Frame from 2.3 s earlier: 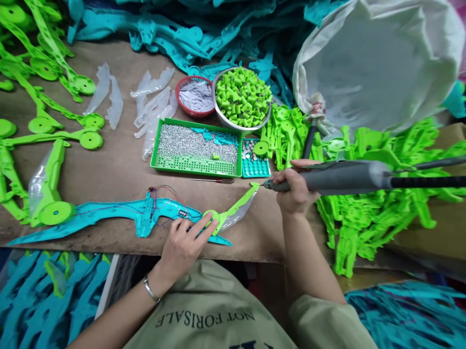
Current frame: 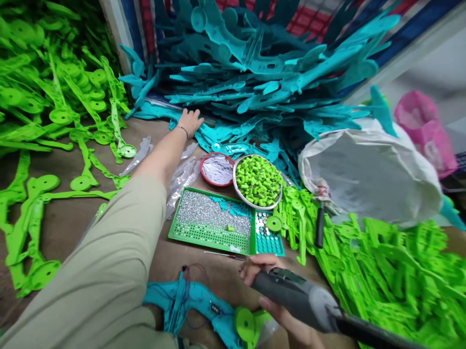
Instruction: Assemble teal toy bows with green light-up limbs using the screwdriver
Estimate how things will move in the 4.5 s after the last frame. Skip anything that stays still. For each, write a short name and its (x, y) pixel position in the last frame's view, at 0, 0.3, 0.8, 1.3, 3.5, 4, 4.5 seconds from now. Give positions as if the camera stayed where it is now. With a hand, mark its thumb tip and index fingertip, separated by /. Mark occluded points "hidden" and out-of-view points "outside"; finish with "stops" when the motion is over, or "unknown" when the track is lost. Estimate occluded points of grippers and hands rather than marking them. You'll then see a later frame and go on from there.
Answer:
grey electric screwdriver: (297, 296) (295, 297) (287, 296) (249, 243) stops
teal bow cover half: (182, 119) (179, 120) (174, 125) (62, 15) outside outside outside
small green peg: hidden hidden hidden hidden outside outside (174, 316)
left hand: (198, 132)/(204, 120) (198, 129)/(199, 121) (202, 119)/(192, 117) (86, 6)/outside (248, 342)/(250, 344) (253, 348)/outside (233, 339)/(230, 342)
right hand: (260, 301)/(252, 263) (260, 301)/(252, 263) (254, 263)/(241, 239) (233, 235)/(231, 238) outside outside outside

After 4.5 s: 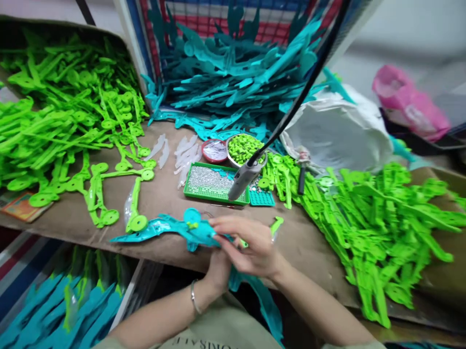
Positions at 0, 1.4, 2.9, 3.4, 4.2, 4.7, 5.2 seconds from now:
teal bow cover half: (226, 254) (187, 211) (188, 213) (181, 208) (199, 170) (186, 167) (191, 172)
green limb with clear insert: (275, 229) (275, 229) (275, 229) (275, 229) (275, 229) (275, 229) (264, 235)
small green peg: (192, 226) (127, 225) (127, 221) (157, 176) (208, 98) (216, 171) (221, 170)
small green peg: (243, 243) (256, 223) hidden (241, 278) (149, 225) hidden hidden
left hand: (231, 235)/(230, 239) (181, 196)/(177, 196) (182, 198)/(179, 198) (172, 180)/(176, 181) (196, 141)/(184, 133) (195, 173)/(198, 166) (197, 180)/(202, 168)
right hand: (221, 237)/(215, 235) (259, 224)/(251, 224) (244, 226)/(240, 225) (234, 243)/(222, 230) (172, 206)/(178, 206) (234, 250)/(226, 247) (248, 246)/(245, 241)

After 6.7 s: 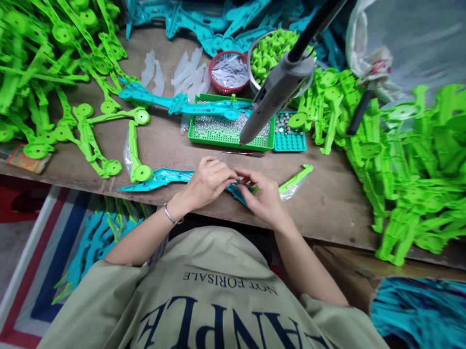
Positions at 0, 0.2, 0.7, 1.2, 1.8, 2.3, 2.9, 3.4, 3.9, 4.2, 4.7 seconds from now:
left hand: (234, 180)/(233, 180) (236, 181)/(236, 179) (238, 179)/(239, 182) (243, 187)/(241, 188) (243, 186)/(240, 188) (243, 186)/(240, 188) (242, 185)/(239, 190) (241, 179)/(241, 183) (242, 182)/(241, 184) (243, 182)/(242, 178) (223, 158)/(226, 159)
right hand: (240, 184)/(233, 172) (241, 183)/(236, 182) (244, 188)/(241, 190) (249, 193)/(249, 189) (249, 196)/(245, 189) (250, 194)/(249, 189) (248, 193)/(246, 194) (248, 193)/(245, 194) (246, 191)/(243, 194) (247, 191)/(244, 194) (251, 188)/(248, 189)

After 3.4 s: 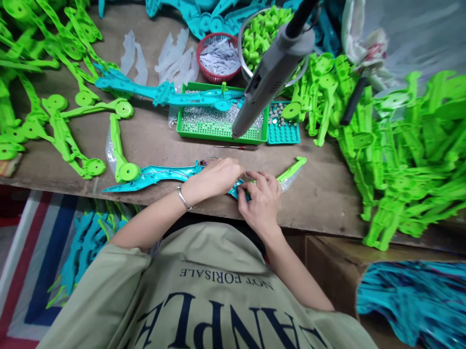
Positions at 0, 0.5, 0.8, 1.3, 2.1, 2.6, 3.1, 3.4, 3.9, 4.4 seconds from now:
left hand: (234, 175)/(234, 178) (235, 178)/(234, 180) (236, 178)/(235, 174) (215, 153)/(218, 154) (209, 168)/(207, 161) (205, 184)/(208, 168) (213, 179)/(211, 172) (210, 173)/(211, 159) (214, 179)/(220, 157) (216, 176)/(214, 170)
right hand: (241, 189)/(238, 190) (239, 187)/(237, 190) (240, 186)/(237, 190) (244, 184)/(241, 185) (227, 165)/(220, 158) (222, 174)/(213, 171) (229, 169)/(217, 166) (212, 172)/(207, 171) (220, 175)/(211, 175) (222, 174)/(216, 168)

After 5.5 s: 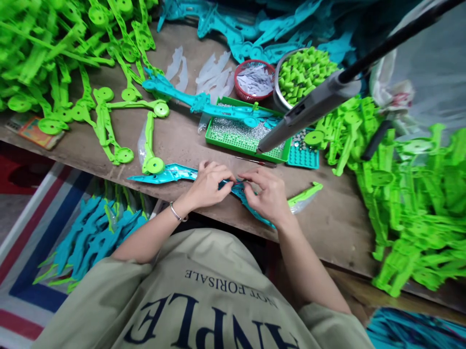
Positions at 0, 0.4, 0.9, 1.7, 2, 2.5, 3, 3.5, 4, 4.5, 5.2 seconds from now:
teal bow half with wires: (216, 179) (215, 180) (217, 179) (215, 180) (215, 181) (215, 180) (216, 181) (219, 184) (220, 185) (227, 188) (227, 187)
left hand: (230, 183)/(233, 184) (229, 186)/(234, 186) (229, 182)/(231, 182) (221, 201)/(229, 185) (223, 203)/(227, 185) (223, 204)/(227, 185) (226, 203)/(228, 186) (227, 207)/(229, 185) (225, 208)/(226, 187) (231, 210)/(239, 187) (230, 207)/(240, 188)
right hand: (247, 182)/(236, 178) (243, 180)/(235, 182) (240, 179)/(234, 183) (231, 177)/(228, 179) (229, 178)/(226, 182) (232, 177)/(230, 180) (229, 176)/(228, 178) (234, 177)/(233, 180) stops

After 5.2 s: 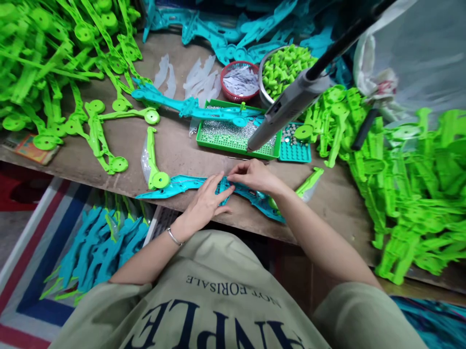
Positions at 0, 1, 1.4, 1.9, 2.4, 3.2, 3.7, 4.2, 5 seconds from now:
left hand: (227, 208)/(235, 189) (227, 208)/(233, 189) (227, 207)/(232, 191) (227, 208)/(232, 189) (226, 207)/(232, 189) (232, 208)/(241, 188) (232, 209)/(239, 188) (233, 209)/(240, 188) (242, 199)/(245, 187)
right hand: (227, 179)/(228, 179) (231, 179)/(231, 173) (235, 184)/(227, 187) (239, 184)/(228, 181) (234, 182)/(226, 176) (255, 190)/(252, 193) (246, 191)/(247, 193) (250, 191)/(249, 189) (269, 192)/(267, 187)

